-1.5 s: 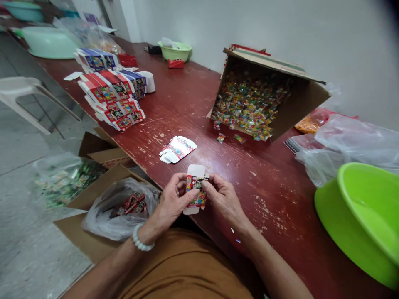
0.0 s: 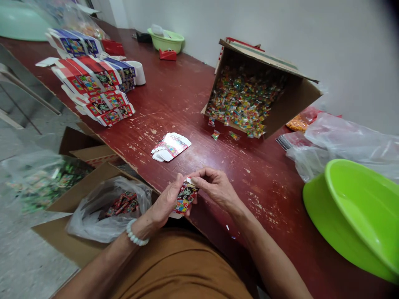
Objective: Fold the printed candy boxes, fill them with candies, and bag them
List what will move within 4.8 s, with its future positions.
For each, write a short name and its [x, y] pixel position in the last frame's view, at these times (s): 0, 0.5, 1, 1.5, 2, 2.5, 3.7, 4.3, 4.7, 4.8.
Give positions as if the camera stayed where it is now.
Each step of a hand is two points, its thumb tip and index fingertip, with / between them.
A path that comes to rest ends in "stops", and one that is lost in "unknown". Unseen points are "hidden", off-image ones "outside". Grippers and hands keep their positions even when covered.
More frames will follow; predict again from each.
red printed candy box: [185, 198] [183, 202] [184, 201] [184, 202] [184, 202] [185, 213] [171, 215] [174, 207] [177, 210] [174, 213]
small clear candy packet: [215, 135] [215, 135] [215, 135] [215, 135] [215, 135] [215, 135] [182, 204] hidden hidden hidden
left hand: [184, 174]/[201, 193] [185, 180]/[199, 179] [186, 178]/[200, 185] [188, 181]/[197, 177] [187, 177]/[201, 183] [184, 198]/[189, 189] [180, 218]/[181, 206] [182, 191]/[188, 194] [182, 185]/[190, 191] [177, 181]/[192, 187]
right hand: [190, 179]/[189, 182] [187, 183]/[186, 185] [191, 181]/[193, 185] [189, 184]/[191, 190] [191, 192]/[188, 193] [195, 166]/[194, 164] [187, 193]/[185, 194] [189, 189]/[187, 184] [186, 196]/[184, 195] [185, 198]/[181, 200]

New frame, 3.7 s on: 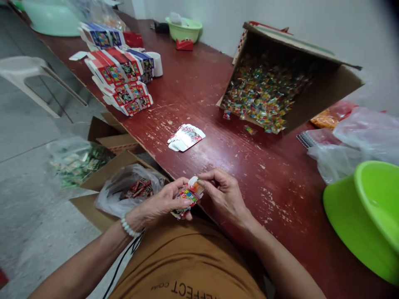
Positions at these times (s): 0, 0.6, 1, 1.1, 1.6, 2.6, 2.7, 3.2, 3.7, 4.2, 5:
red printed candy box: hidden hidden hidden hidden hidden [190, 139] [190, 140] [189, 165] [195, 180] [206, 176] [198, 185]
left hand: [195, 201]/[195, 192] [198, 177]/[202, 181] [197, 172]/[204, 179] [193, 168]/[206, 175] [194, 167]/[207, 169] unknown
right hand: [202, 180]/[200, 181] [205, 176]/[202, 172] [201, 182]/[199, 181] [200, 184]/[197, 185] [198, 179]/[198, 183] [189, 140]/[201, 130] [189, 141]/[200, 132] [199, 146]/[201, 147] [205, 171]/[202, 152] [211, 165]/[213, 160] [208, 171]/[210, 173]

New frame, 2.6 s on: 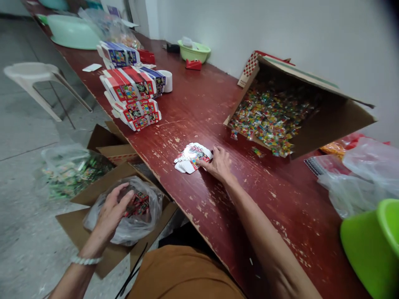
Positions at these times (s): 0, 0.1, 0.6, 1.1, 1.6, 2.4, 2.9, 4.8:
red printed candy box: [198, 159] [198, 159] [203, 198] [214, 223] [220, 211] [213, 222] [208, 221] hidden
small clear candy packet: [257, 152] [257, 152] [257, 152] [257, 152] [257, 152] [257, 152] [257, 152] [249, 162]
right hand: [198, 160]/[210, 149] [197, 161]/[209, 151] [216, 177]/[216, 175] [228, 215]/[221, 187] [228, 199]/[228, 190] [225, 207]/[225, 207] [217, 200]/[212, 199] [252, 162]/[245, 163]

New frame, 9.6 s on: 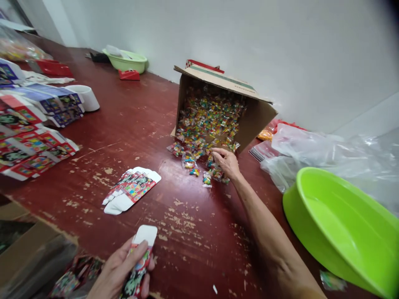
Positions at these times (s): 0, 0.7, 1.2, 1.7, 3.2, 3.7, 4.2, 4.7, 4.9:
red printed candy box: [137, 269] [168, 283] outside outside hidden hidden hidden hidden hidden
red printed candy box: hidden hidden hidden hidden [142, 187] [137, 191] [157, 213] [161, 214] [159, 232]
small clear candy packet: [211, 154] [180, 256] hidden hidden hidden hidden hidden hidden hidden
left hand: [153, 240]/[149, 252] [189, 282]/[187, 253] [168, 269]/[181, 262] [154, 249]/[178, 238] [138, 204]/[125, 188] [130, 202]/[128, 200] [141, 217]/[140, 228] [141, 209]/[147, 199] [143, 216]/[155, 210]
right hand: [213, 151]/[212, 149] [180, 249]/[179, 245] [169, 280]/[172, 242] [161, 283]/[160, 282] [172, 246]/[172, 240] [172, 230]/[175, 218] [166, 209]/[171, 195] [179, 203]/[178, 203] [180, 214]/[178, 212]

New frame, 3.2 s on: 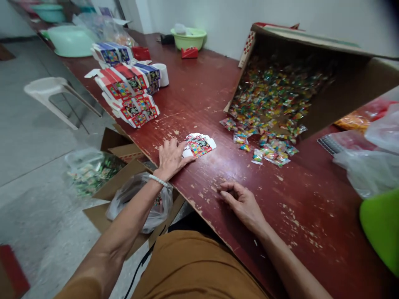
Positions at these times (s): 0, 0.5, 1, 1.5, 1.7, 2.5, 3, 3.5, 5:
red printed candy box: [199, 146] [197, 147] [213, 165] [218, 166] [222, 171] [219, 195] [224, 199] [220, 204] [187, 236]
red printed candy box: hidden hidden hidden [223, 177] [229, 171] stops
left hand: [197, 158]/[186, 145] [193, 153]/[190, 152] [203, 163]/[199, 172] [206, 156]/[207, 152] [212, 157]/[216, 160] [239, 200]/[232, 193] [228, 195]/[220, 174] [226, 189]/[218, 175] [188, 241]/[192, 223]
right hand: [222, 193]/[221, 190] [224, 181]/[224, 176] [223, 163]/[224, 156] [235, 160]/[231, 163] [244, 162]/[236, 164] [230, 186]/[227, 188] [235, 184]/[233, 180] [232, 188]/[232, 188] [255, 160]/[256, 152]

